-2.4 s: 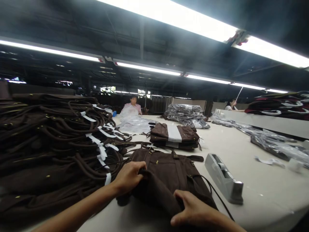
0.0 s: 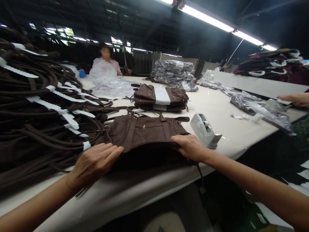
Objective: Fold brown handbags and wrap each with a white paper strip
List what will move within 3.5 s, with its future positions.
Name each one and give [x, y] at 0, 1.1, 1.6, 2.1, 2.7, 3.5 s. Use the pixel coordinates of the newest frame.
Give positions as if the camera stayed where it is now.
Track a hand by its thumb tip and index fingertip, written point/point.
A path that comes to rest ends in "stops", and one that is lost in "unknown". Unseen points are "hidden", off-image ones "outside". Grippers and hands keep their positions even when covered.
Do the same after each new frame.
brown handbag: [144, 140] [145, 141] [142, 138] [145, 140] [146, 149] [141, 152]
left hand: [117, 154]/[123, 152] [101, 165]/[108, 164] [113, 159]/[128, 148] [102, 165]/[126, 159] [111, 174]/[135, 170] [107, 182]/[122, 169]
right hand: [174, 148]/[172, 145] [192, 153]/[180, 149] [183, 165]/[179, 146] [198, 151]/[186, 145] [184, 146]/[172, 126] [162, 152]/[161, 135]

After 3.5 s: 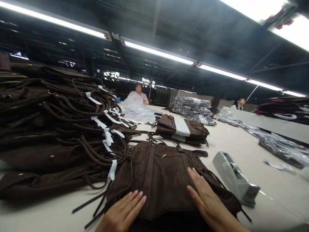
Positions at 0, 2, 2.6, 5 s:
brown handbag: [167, 184] [164, 177] [160, 184] [169, 180]
left hand: [130, 212]/[146, 200] [156, 179]/[160, 178] [172, 225]/[186, 206] unknown
right hand: [189, 190]/[187, 168] [220, 192]/[219, 196] [233, 211]/[228, 201] unknown

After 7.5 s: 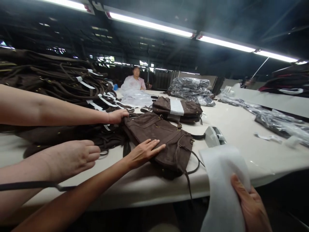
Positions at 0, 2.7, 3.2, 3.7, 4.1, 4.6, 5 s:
brown handbag: [159, 139] [167, 128] [167, 128] [167, 128] [167, 128] [167, 128] [168, 126]
white paper strip: [225, 180] hidden hidden [203, 145] [203, 140] [204, 132] [204, 132]
left hand: [152, 151]/[162, 146] [137, 156]/[140, 155] [136, 158]/[141, 158] [150, 140]/[154, 137] [169, 150]/[171, 150] [156, 150]/[164, 144] [165, 147]/[175, 139]

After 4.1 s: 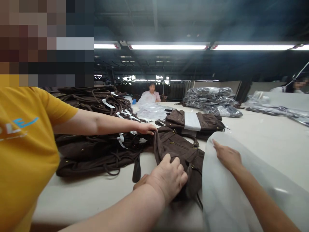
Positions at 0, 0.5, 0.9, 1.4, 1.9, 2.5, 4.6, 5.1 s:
brown handbag: [178, 158] [178, 158] [179, 154] [181, 153] [177, 152] [177, 158] hidden [165, 163]
white paper strip: [229, 168] [229, 159] [229, 159] [229, 159] [229, 159] [229, 159] [229, 159] [221, 163]
left hand: [182, 181]/[185, 182] [167, 178]/[176, 171] [177, 176]/[189, 167] [193, 162]/[196, 159] [172, 171]/[181, 167] [148, 160]/[155, 145] unknown
right hand: [218, 149]/[214, 143] [201, 171]/[192, 158] [182, 194]/[189, 162] [191, 168]/[203, 150] [189, 183]/[190, 159] [184, 192]/[184, 192] [205, 211]/[203, 192] [214, 197]/[222, 183]

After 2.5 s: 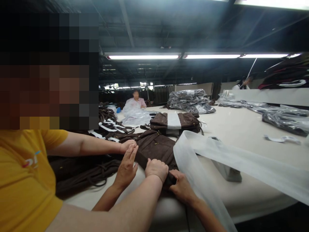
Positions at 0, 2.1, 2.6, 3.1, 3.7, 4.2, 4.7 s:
brown handbag: [157, 153] hidden [151, 162] [152, 162] [155, 161] [153, 162] [161, 166]
white paper strip: [199, 145] [199, 145] [196, 151] [234, 133] [245, 154] stops
right hand: [168, 183]/[168, 183] [184, 193]/[180, 177] [192, 181]/[198, 168] [249, 140]/[252, 136] [184, 166]/[180, 161] [156, 201]/[151, 195] [199, 199]/[191, 196]

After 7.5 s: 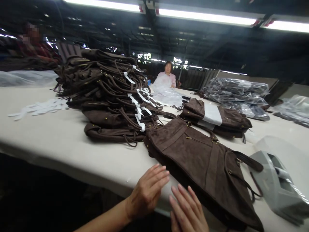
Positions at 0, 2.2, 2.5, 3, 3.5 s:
brown handbag: [198, 164] [195, 159] [193, 159] [194, 157] [199, 170]
left hand: [160, 185]/[171, 178] [162, 155]/[170, 146] [172, 148]/[173, 142] [167, 149]/[172, 144] [148, 144]/[155, 141]

